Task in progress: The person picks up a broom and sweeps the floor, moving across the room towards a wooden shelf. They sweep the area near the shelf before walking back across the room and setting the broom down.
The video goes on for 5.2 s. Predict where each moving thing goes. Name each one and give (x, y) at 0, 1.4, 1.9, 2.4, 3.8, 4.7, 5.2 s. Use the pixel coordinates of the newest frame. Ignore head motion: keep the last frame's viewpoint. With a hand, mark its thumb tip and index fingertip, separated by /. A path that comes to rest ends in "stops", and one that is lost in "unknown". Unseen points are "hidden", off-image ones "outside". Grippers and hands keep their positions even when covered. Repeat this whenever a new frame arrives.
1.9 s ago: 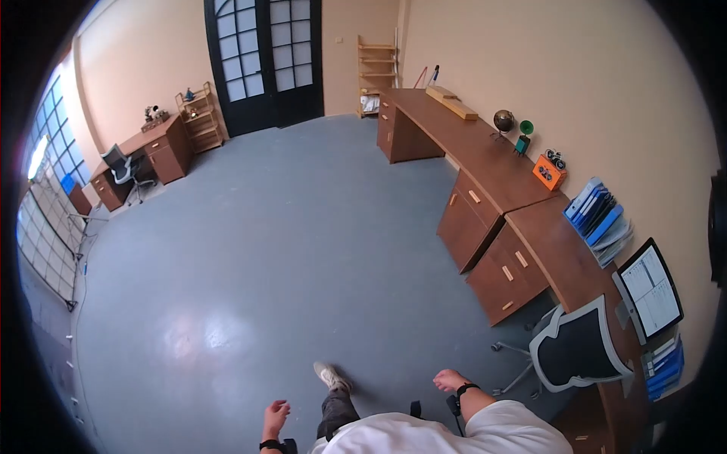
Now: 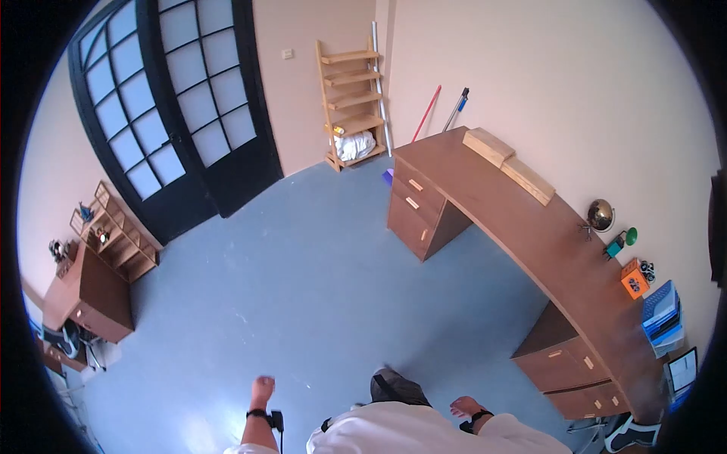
purple broom with red handle: (416, 135) (416, 135) (415, 121) hidden (234, 241) (296, 345) (278, 350)
left hand: (271, 380)/(272, 382) (301, 139)/(301, 141) (295, 159)/(296, 165) unknown
right hand: (451, 404)/(450, 408) (390, 135)/(389, 139) (421, 107)/(424, 104) unknown

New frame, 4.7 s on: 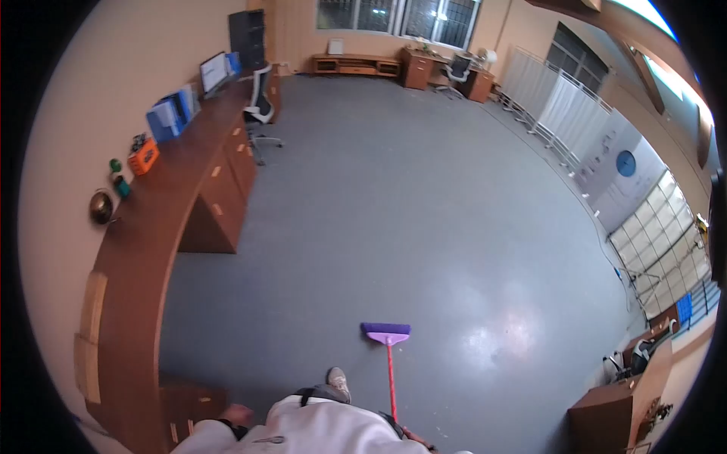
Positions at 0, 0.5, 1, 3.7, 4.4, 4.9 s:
purple broom with red handle: (391, 376) (410, 380) (410, 380) (470, 331) (442, 252) (435, 191)
left hand: (254, 422)/(255, 423) (251, 350)/(250, 351) (309, 365)/(306, 362) (347, 425)/(344, 429) (372, 233)/(368, 236) (339, 250)/(340, 254)
right hand: (403, 419)/(407, 419) (426, 426)/(427, 429) (450, 437)/(450, 438) (487, 368)/(489, 370) (472, 287)/(476, 291) (459, 202)/(462, 205)

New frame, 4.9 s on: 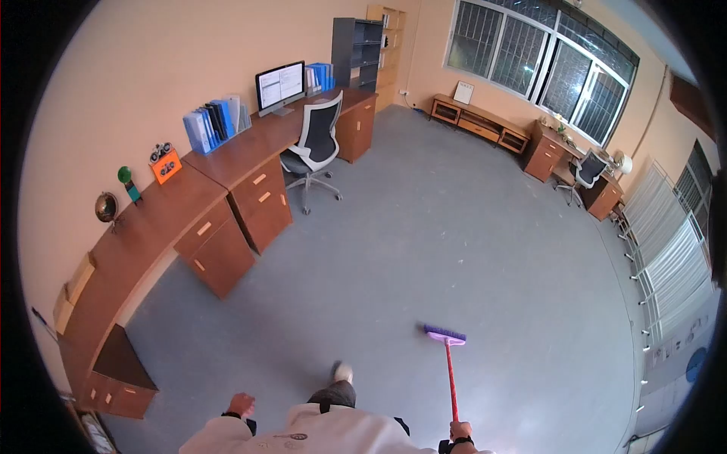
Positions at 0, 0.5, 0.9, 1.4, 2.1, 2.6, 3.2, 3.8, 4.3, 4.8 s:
purple broom with red handle: (451, 379) (459, 343) (460, 282) (466, 214) (463, 176) (456, 155) (445, 133) (437, 118) (427, 113) (418, 98)
left hand: (255, 403)/(255, 406) (304, 313)/(301, 313) (394, 210)/(391, 212) (356, 237)/(354, 238) (410, 127)/(408, 129) (399, 144)/(398, 146) (394, 124)/(391, 126) (396, 108)/(396, 110) (398, 103)/(397, 106) (389, 84)/(388, 85)
right hand: (453, 426)/(453, 431) (475, 359)/(480, 367) (478, 305)/(484, 312) (480, 229)/(483, 235) (468, 180)/(473, 186) (473, 158)/(476, 160) (457, 130)/(459, 133) (449, 117)/(451, 119) (439, 108)/(440, 110) (426, 94)/(427, 94)

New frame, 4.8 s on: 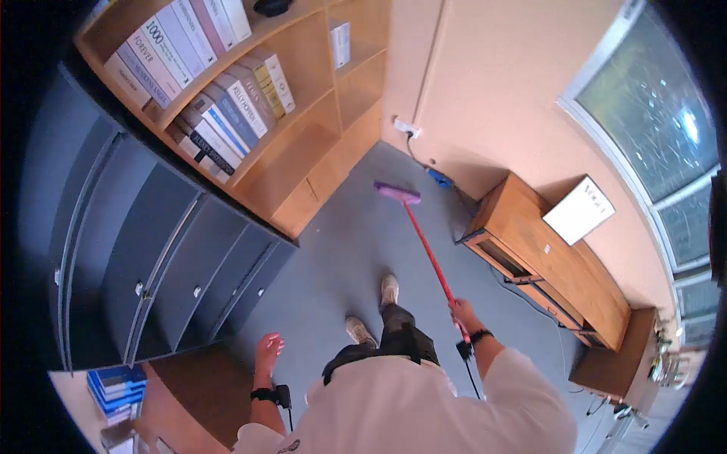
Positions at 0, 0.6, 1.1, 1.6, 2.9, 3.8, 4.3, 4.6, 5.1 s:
purple broom with red handle: (429, 251) (400, 198) (408, 296) (344, 242) (404, 273) (452, 337) (454, 212) (471, 246) (436, 356)
left hand: (277, 340)/(279, 337) (295, 406)/(298, 407) (245, 326)/(248, 325) (266, 413)/(266, 411) (280, 383)/(280, 384) (304, 287)/(306, 289) (279, 302)/(277, 303) (281, 310)/(280, 311) (309, 266)/(312, 267)
right hand: (449, 304)/(450, 308) (416, 247)/(417, 241) (451, 360)/(461, 358) (349, 281)/(352, 283) (429, 332)/(430, 333) (474, 412)/(478, 421) (475, 254)/(473, 256) (480, 298)/(482, 300) (443, 430)/(449, 434)

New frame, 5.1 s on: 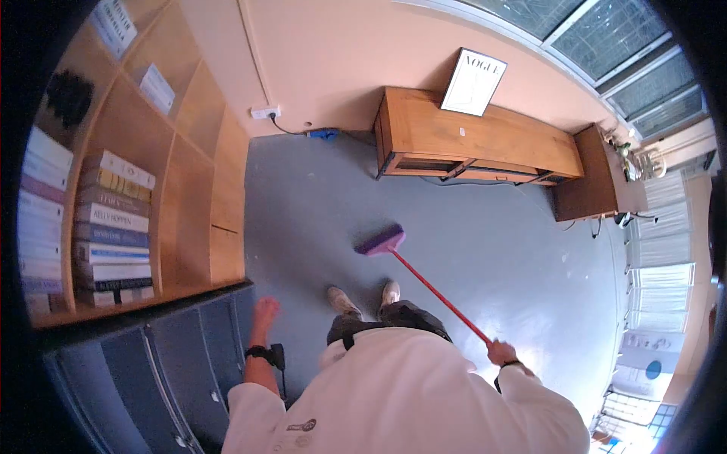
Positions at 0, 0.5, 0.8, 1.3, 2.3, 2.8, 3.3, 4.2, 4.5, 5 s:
purple broom with red handle: (433, 291) (433, 271) (427, 244) (501, 283) (495, 310) (523, 331) (547, 326) (546, 302) (566, 317) (563, 248)
left hand: (271, 303)/(275, 302) (323, 382)/(322, 382) (356, 392)/(352, 388) (399, 420)/(396, 418) (446, 452)/(442, 451) (480, 427)/(476, 427) (499, 387)/(496, 384) (490, 343)/(486, 343) (517, 318)/(511, 320) (507, 387)/(504, 387)
right hand: (488, 344)/(496, 343) (492, 314)/(498, 317) (473, 263)/(471, 263) (536, 320)/(538, 321) (511, 330)/(513, 333) (557, 357)/(559, 356) (575, 355)/(578, 359) (570, 343)/(570, 345) (587, 353)/(587, 360) (566, 273)/(562, 272)

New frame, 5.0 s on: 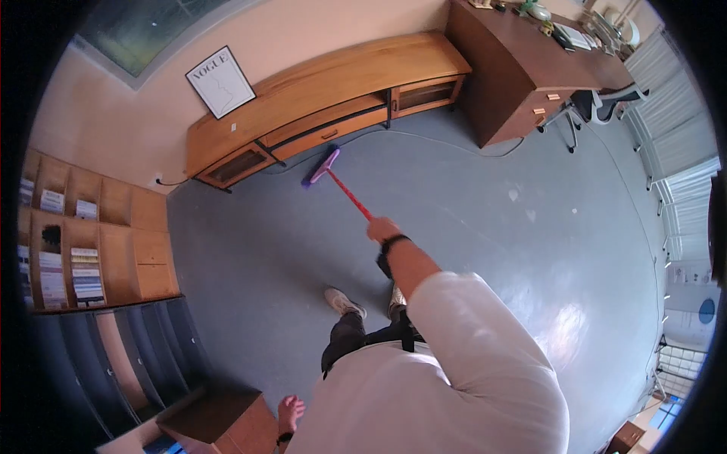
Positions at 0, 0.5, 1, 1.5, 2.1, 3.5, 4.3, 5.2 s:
purple broom with red handle: (349, 194) (420, 267) (480, 365) (430, 225) (491, 296) (510, 263) (483, 353) (511, 406)
left hand: (296, 394)/(297, 394) (313, 399)/(315, 401) (315, 384)/(318, 384) (334, 427)/(330, 422) (368, 389)/(369, 387) (359, 397)/(360, 397) (338, 417)/(340, 416) outside
right hand: (376, 232)/(377, 232) (463, 331)/(466, 331) (501, 425)/(507, 433) (464, 274)/(464, 272) (525, 358)/(527, 360) (520, 325)/(524, 327) (504, 411)/(508, 422) outside

